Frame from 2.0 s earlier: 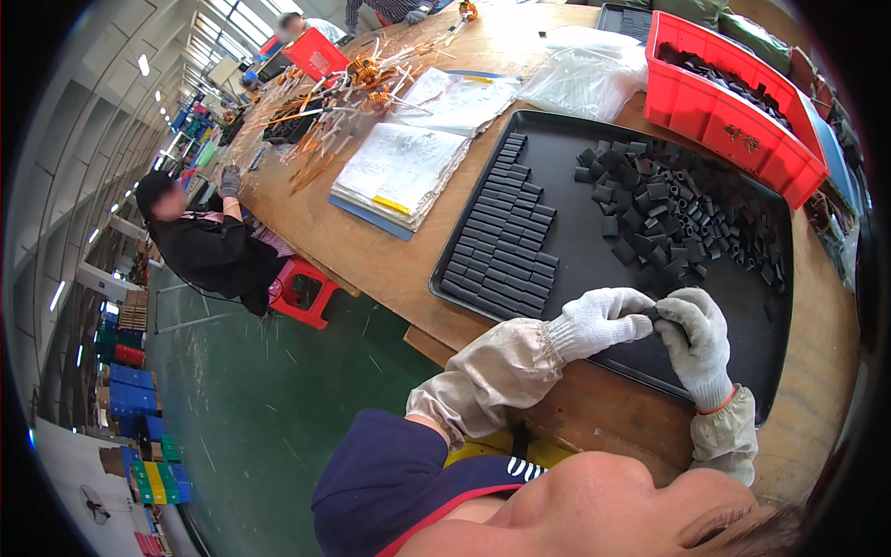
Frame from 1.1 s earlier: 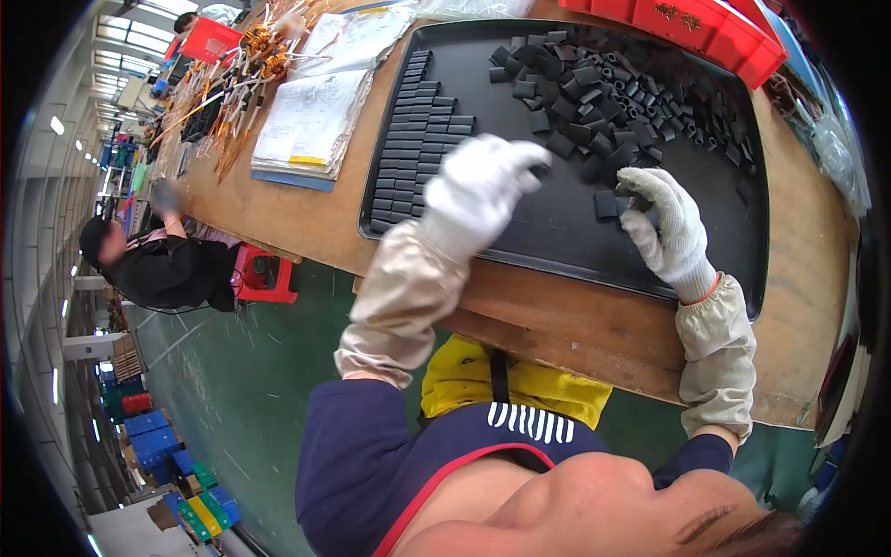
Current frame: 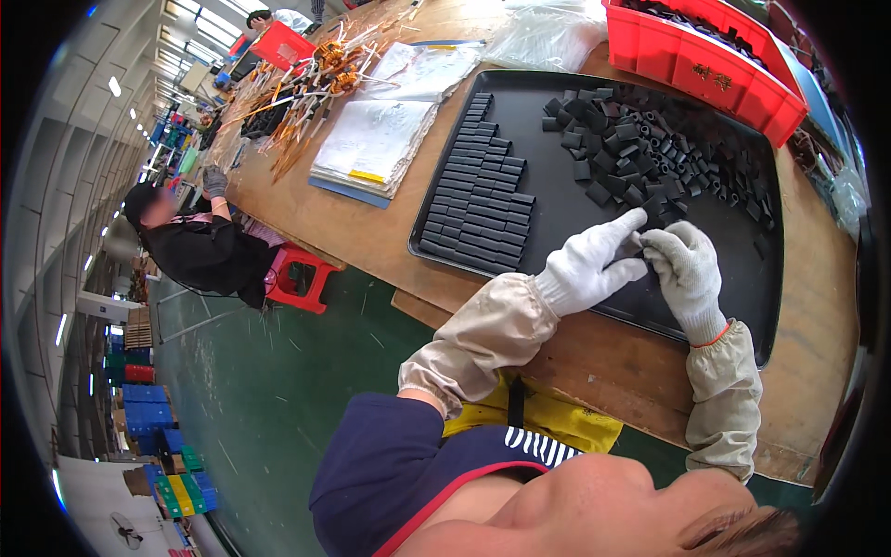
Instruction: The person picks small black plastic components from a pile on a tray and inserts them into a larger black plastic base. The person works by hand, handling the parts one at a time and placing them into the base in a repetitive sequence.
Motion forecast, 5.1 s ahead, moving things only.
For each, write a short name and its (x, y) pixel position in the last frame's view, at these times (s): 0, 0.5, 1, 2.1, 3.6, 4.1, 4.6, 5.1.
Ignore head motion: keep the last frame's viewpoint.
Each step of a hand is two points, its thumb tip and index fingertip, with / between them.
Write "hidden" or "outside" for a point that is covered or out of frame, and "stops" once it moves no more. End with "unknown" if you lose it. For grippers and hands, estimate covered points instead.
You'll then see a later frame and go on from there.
small black plastic sleeve: (636, 244) (642, 263) (642, 252) (644, 253) (633, 257) (631, 259) hidden hidden
left hand: (641, 274)/(640, 226) (635, 271)/(649, 246) (633, 259)/(641, 250) (636, 258)/(642, 247) (625, 264)/(627, 254) (627, 264)/(630, 254) (513, 190)/(523, 173) (587, 252)/(616, 227)
right hand: (651, 256)/(648, 240) (652, 268)/(641, 254) (721, 225)/(719, 190) (716, 224)/(717, 207) (648, 249)/(647, 236) (641, 269)/(641, 251) (640, 253)/(649, 218) (684, 218)/(684, 201)

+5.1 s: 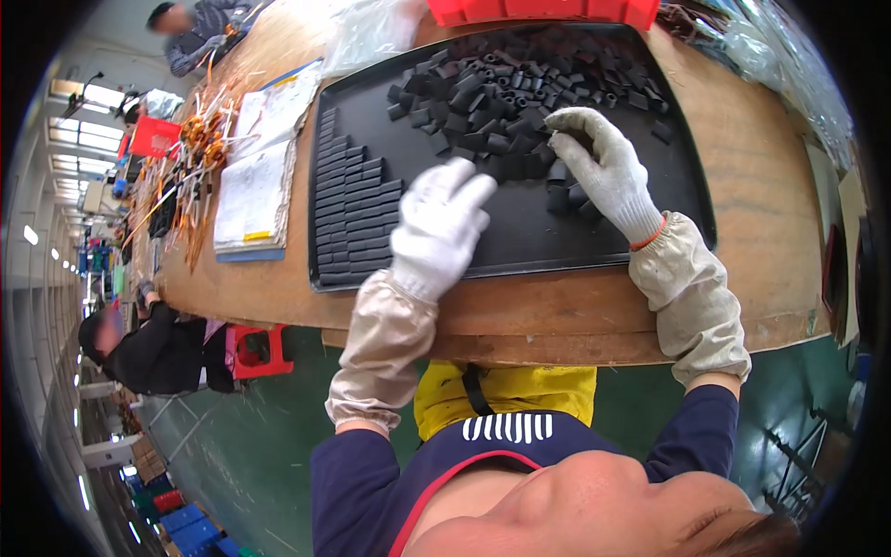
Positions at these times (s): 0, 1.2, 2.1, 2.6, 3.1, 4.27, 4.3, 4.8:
small black plastic sleeve: hidden (513, 185) (532, 182) (534, 184) (534, 188) (328, 118) (330, 118) hidden
left hand: (473, 219)/(489, 182) (503, 178)/(510, 166) (527, 195)/(526, 175) (527, 196)/(531, 177) (528, 194)/(532, 177) (330, 139)/(340, 122) (330, 138)/(343, 122) (448, 164)/(458, 128)
right hand: (556, 142)/(549, 125) (551, 169)/(537, 156) (552, 175)/(541, 160) (551, 191)/(543, 174) (548, 194)/(538, 180) (524, 231)/(504, 192) (524, 230)/(503, 192) (529, 220)/(517, 202)

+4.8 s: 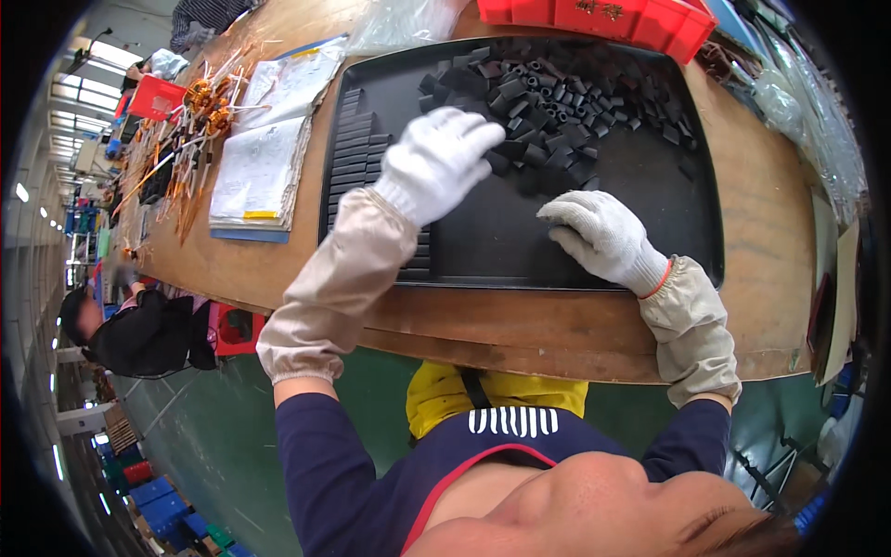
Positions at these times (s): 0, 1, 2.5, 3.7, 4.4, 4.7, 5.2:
small black plastic sleeve: hidden (530, 149) (556, 159) (370, 110) hidden hidden hidden
left hand: (481, 164)/(499, 130) (516, 137)/(520, 114) (546, 172)/(549, 156) (368, 111)/(372, 102) (529, 188)/(543, 146) (554, 172)/(554, 129) (562, 190)/(555, 144)
right hand: (557, 233)/(549, 215) (607, 142)/(605, 125) (577, 158)/(565, 145) (579, 162)/(570, 137) (568, 180)/(555, 166) (596, 146)/(583, 131) (568, 155)/(569, 133)

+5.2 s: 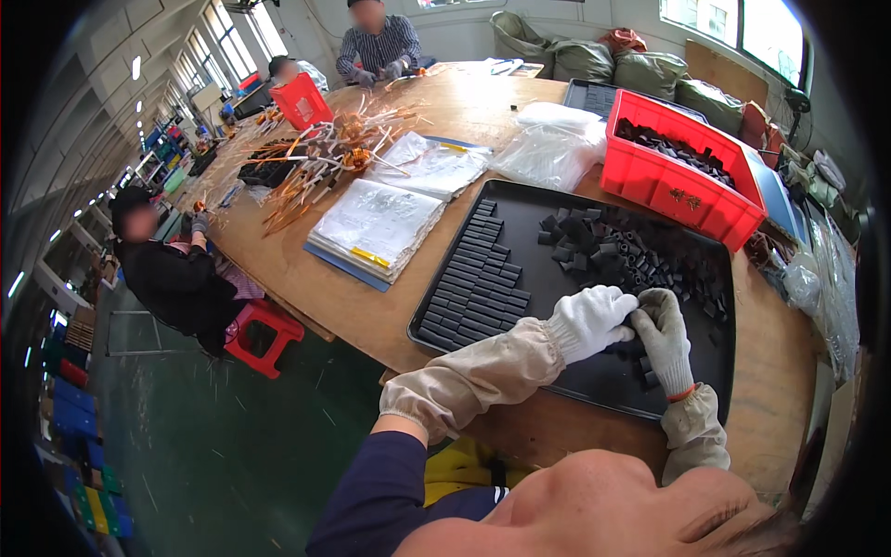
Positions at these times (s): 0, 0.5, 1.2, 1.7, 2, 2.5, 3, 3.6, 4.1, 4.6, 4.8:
small black plastic sleeve: (631, 317) (636, 320) (643, 324) (631, 317) (631, 319) (629, 321) (620, 307) (624, 313) (620, 316) (481, 203) (482, 207)
left hand: (624, 337)/(630, 302) (239, 288)/(221, 222) (632, 343)/(638, 316) (622, 325)/(632, 309) (624, 327)/(631, 309) (622, 332)/(629, 313) (612, 313)/(616, 298) (615, 321)/(619, 316) (611, 324)/(620, 307) (481, 195)/(484, 188) (488, 197)/(487, 180)
right hand: (636, 312)/(641, 296) (633, 326)/(637, 307) (651, 325)/(652, 308) (668, 319)/(667, 307) (674, 314)/(673, 297) (673, 303)/(677, 292) (641, 310)/(641, 296) (631, 328)/(630, 306) (627, 326)/(628, 311) (613, 332)/(621, 299) (612, 335)/(619, 304)

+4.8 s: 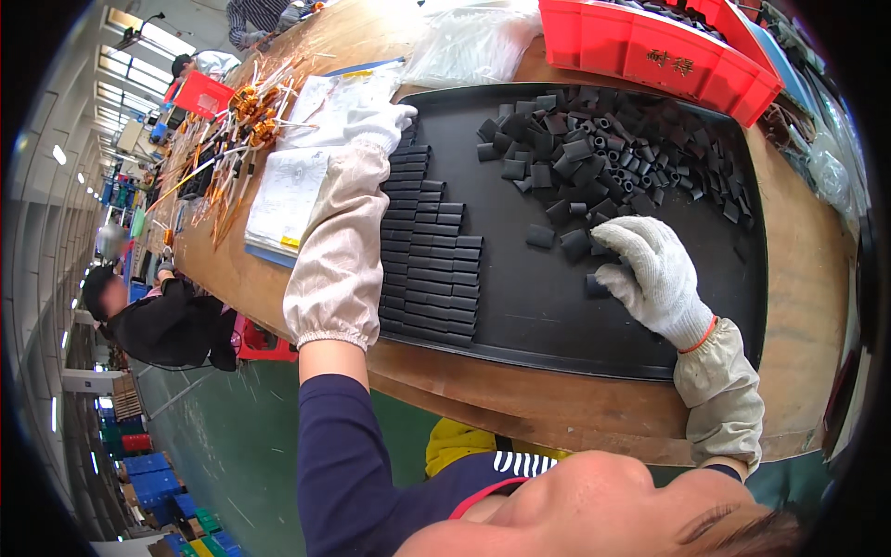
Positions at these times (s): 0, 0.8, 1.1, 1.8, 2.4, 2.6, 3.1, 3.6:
handful of black plastic sleeves: hidden hidden hidden (625, 202) (614, 219) (603, 242) (616, 233) (628, 242)
left hand: (410, 114)/(403, 95) (582, 196)/(571, 121) (573, 169)/(604, 139) (614, 201)/(622, 171) (599, 163)/(621, 182) (595, 171)/(624, 192) (602, 175)/(629, 196) (620, 187)/(644, 196)
right hand: (600, 274)/(602, 232) (607, 268)/(590, 242) (614, 257)/(603, 233) (645, 221)/(647, 171) (630, 245)/(636, 189) (601, 278)/(608, 219) (628, 239)/(623, 211) (665, 224)/(654, 211)

